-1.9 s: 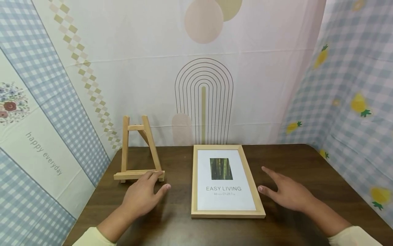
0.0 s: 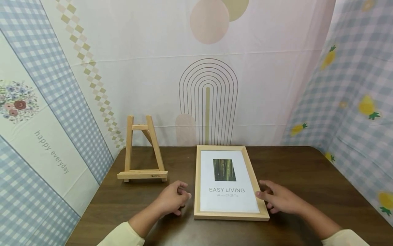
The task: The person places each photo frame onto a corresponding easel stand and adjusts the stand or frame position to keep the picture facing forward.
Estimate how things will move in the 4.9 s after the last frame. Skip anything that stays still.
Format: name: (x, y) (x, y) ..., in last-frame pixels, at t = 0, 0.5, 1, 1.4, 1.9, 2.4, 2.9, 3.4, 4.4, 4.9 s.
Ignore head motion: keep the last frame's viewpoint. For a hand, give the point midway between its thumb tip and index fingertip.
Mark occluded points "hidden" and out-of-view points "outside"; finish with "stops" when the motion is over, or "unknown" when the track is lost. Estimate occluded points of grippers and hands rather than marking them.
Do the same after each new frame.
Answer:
left hand: (191, 190) (196, 191) (199, 193) (202, 197) (198, 190) (195, 190) (194, 189) stops
right hand: (259, 186) (258, 189) (258, 194) (257, 196) (260, 193) (260, 191) (259, 190) (259, 190) (259, 190) (258, 187)

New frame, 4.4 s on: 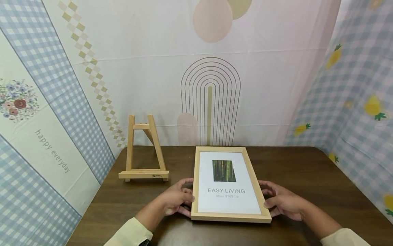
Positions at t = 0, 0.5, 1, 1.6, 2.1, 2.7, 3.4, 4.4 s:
light wooden photo frame with forest print: (226, 180) (226, 177) (224, 174) (223, 171) (223, 168) (221, 166) (220, 164) (219, 160)
left hand: (196, 189) (195, 187) (193, 184) (193, 182) (192, 181) (191, 178) (189, 177) (188, 174)
right hand: (261, 191) (260, 188) (258, 186) (258, 183) (256, 181) (255, 180) (254, 178) (253, 176)

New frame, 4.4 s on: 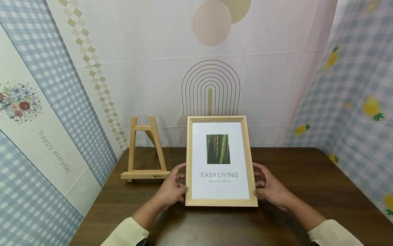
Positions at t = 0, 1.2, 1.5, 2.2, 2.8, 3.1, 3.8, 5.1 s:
light wooden photo frame with forest print: (219, 161) (217, 157) (218, 156) (217, 154) (217, 152) (216, 152) (215, 149) (211, 146)
left hand: (189, 175) (187, 171) (187, 171) (186, 170) (185, 169) (185, 169) (183, 167) (179, 164)
right hand: (253, 176) (251, 174) (251, 174) (252, 173) (251, 172) (251, 171) (250, 169) (246, 166)

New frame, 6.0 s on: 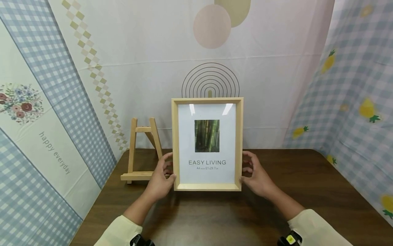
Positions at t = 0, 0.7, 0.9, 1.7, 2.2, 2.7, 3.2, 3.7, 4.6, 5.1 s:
light wooden photo frame with forest print: (208, 145) (206, 145) (206, 145) (204, 141) (203, 140) (202, 138) (200, 137) (199, 136) (196, 135) (194, 134)
left hand: (176, 164) (174, 164) (174, 163) (173, 160) (172, 158) (171, 157) (169, 155) (168, 154) (165, 153) (164, 152)
right hand: (242, 165) (241, 166) (240, 166) (238, 161) (238, 160) (237, 159) (235, 157) (233, 156) (230, 155) (228, 153)

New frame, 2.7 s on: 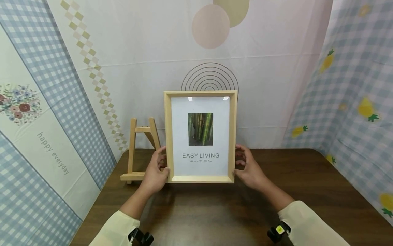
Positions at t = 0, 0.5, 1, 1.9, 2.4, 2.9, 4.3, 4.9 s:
light wooden photo frame with forest print: (201, 138) (199, 136) (198, 135) (194, 135) (192, 134) (190, 134) (184, 133) (182, 132)
left hand: (169, 157) (168, 155) (167, 154) (163, 153) (162, 152) (159, 152) (153, 151) (152, 151)
right hand: (236, 158) (234, 156) (232, 155) (229, 155) (227, 153) (224, 153) (218, 152) (217, 151)

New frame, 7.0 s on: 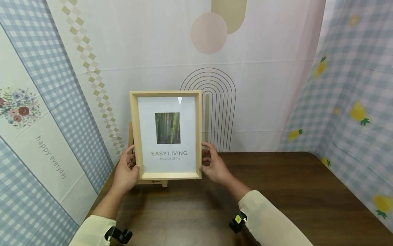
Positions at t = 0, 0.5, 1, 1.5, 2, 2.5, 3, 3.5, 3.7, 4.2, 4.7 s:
light wooden photo frame with forest print: (168, 137) (166, 137) (163, 136) (161, 137) (160, 136) (157, 137) (157, 136) (155, 136) stops
left hand: (136, 155) (135, 155) (132, 155) (128, 155) (128, 155) (125, 155) (125, 156) (123, 155) stops
right hand: (203, 155) (201, 155) (199, 154) (196, 155) (196, 154) (193, 155) (194, 154) (191, 153) stops

